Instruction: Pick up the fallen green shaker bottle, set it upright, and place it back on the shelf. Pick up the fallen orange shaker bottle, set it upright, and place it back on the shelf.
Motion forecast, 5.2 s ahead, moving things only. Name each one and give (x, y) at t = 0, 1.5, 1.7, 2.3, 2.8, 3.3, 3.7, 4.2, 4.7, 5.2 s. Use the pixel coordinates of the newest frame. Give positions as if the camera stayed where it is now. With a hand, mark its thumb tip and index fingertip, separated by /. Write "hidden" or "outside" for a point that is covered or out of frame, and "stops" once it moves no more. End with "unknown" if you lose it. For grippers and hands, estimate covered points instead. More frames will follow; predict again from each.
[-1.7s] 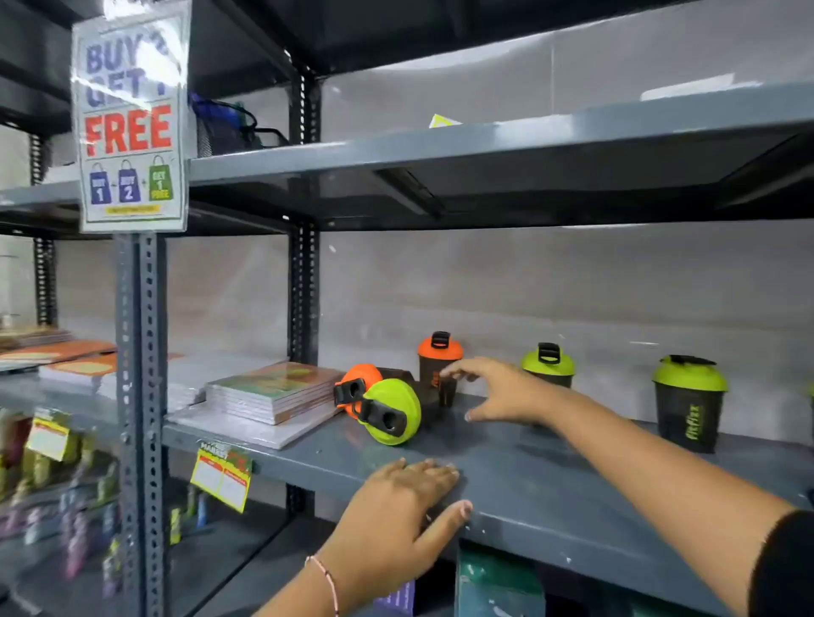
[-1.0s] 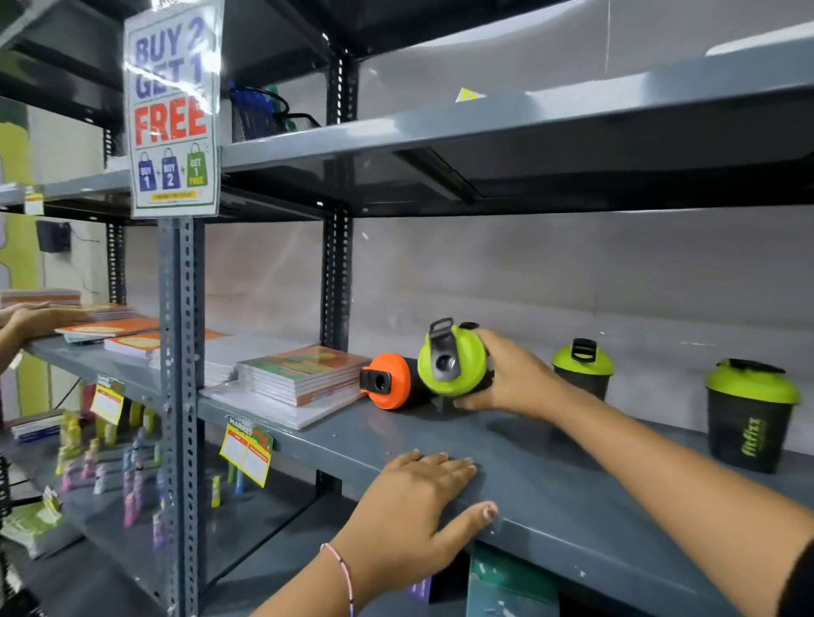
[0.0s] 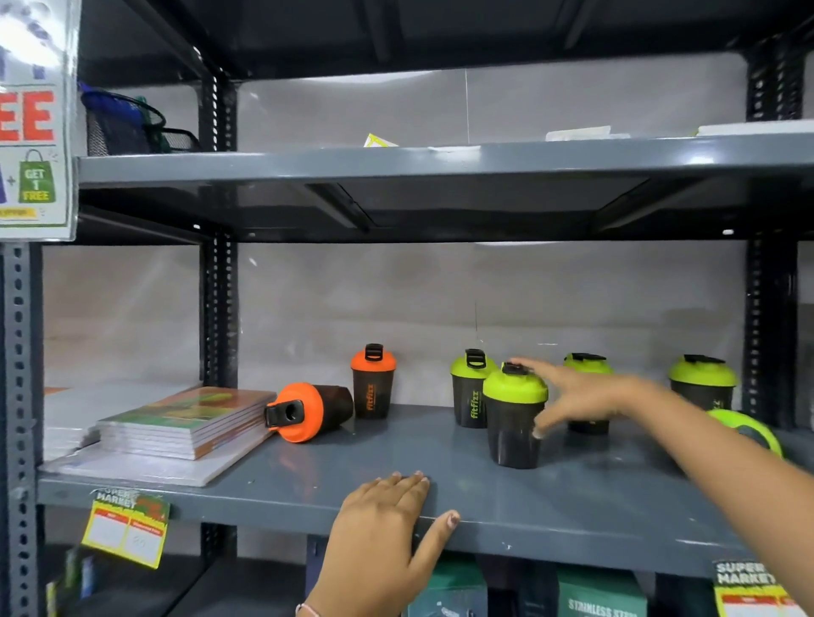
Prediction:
orange-lidded black shaker bottle: (310, 411) (310, 411) (310, 411) (322, 382) (392, 406) (392, 407) (400, 406) stops
green-lidded black shaker bottle: (738, 439) (738, 439) (738, 439) (738, 439) (738, 439) (738, 439) (738, 439) (738, 439) (738, 439) (712, 416)
left hand: (452, 517)/(432, 468) (406, 501)/(400, 463) (382, 502)/(386, 464) (379, 503)/(383, 467) (387, 504)/(388, 470) (383, 503)/(385, 467) (381, 506)/(384, 472) (383, 498)/(383, 474) (645, 503)/(606, 452) (711, 510)/(670, 462)
right hand: (532, 436)/(506, 363) (474, 359)/(506, 327) (398, 393)/(378, 353) (310, 409)/(300, 351) (366, 411)/(408, 375) (405, 367)/(383, 359) (386, 368)/(406, 353) (371, 330)/(417, 348) (650, 407)/(711, 377) (701, 419)/(760, 395)

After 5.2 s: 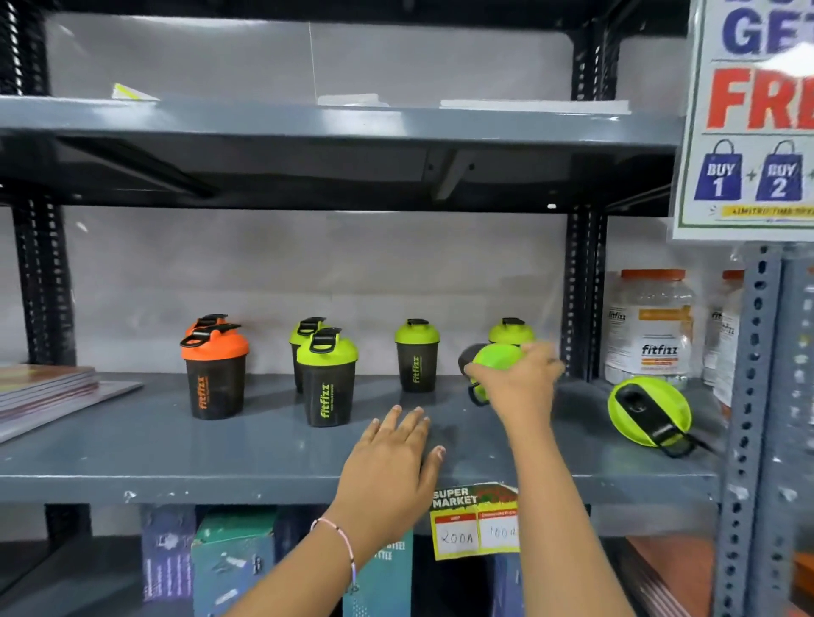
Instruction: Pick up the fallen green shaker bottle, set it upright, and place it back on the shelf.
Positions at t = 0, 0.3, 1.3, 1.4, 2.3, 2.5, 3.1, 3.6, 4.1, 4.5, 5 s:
green-lidded black shaker bottle: (490, 369) (472, 340) (472, 375) (472, 375) (480, 380) (480, 380) (480, 380) (480, 380) (480, 380) (469, 376) (428, 376)
green-lidded black shaker bottle: (647, 411) (647, 411) (647, 411) (647, 411) (647, 411) (632, 402) (588, 374) (585, 375) (583, 377) (588, 373) (534, 371)
left hand: (438, 447)/(428, 410) (440, 449)/(427, 417) (433, 450)/(430, 423) (433, 450)/(430, 423) (479, 445)/(466, 463) (542, 451)/(522, 466) (591, 450)/(563, 455) (589, 452)/(567, 463) (565, 421)/(542, 454) (509, 394)/(443, 367) (456, 398)/(412, 378)
right hand: (465, 371)/(517, 349) (456, 320)/(476, 288) (464, 344)/(453, 332) (455, 344)/(457, 333) (524, 323)/(555, 324) (587, 394)/(634, 370) (572, 365)/(568, 325) (589, 366)/(566, 338) (547, 350)/(596, 333) (559, 396)/(608, 369) (516, 403)/(557, 381)

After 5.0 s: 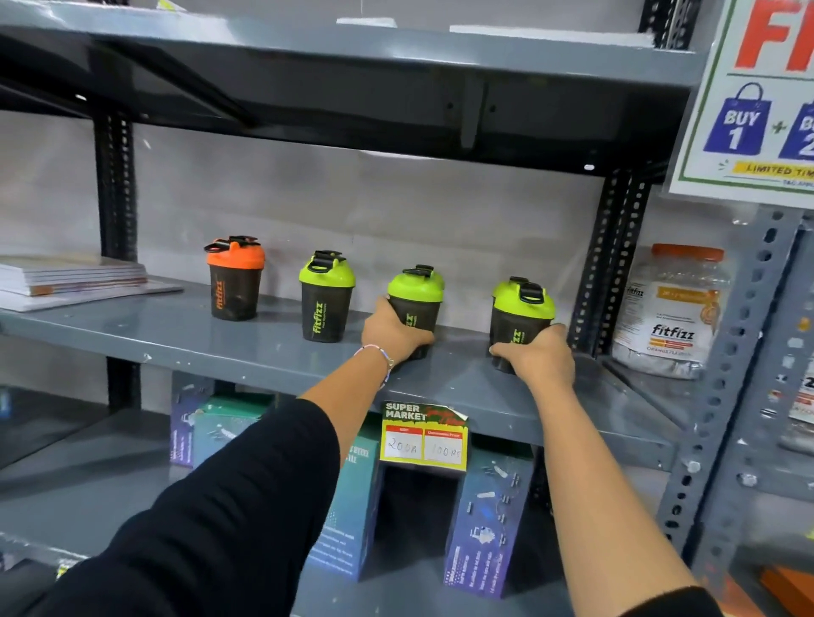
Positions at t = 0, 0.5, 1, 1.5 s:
green-lidded black shaker bottle: (326, 298) (326, 298) (292, 295) (278, 290)
orange-lidded black shaker bottle: (235, 280) (235, 280) (214, 276) (193, 268)
left hand: (435, 336)/(399, 311) (317, 301)/(283, 314) (228, 287)/(202, 270) (220, 297)/(158, 268)
right hand: (494, 351)/(542, 339) (370, 303)/(393, 286) (263, 307)/(309, 294) (243, 304)/(311, 287)

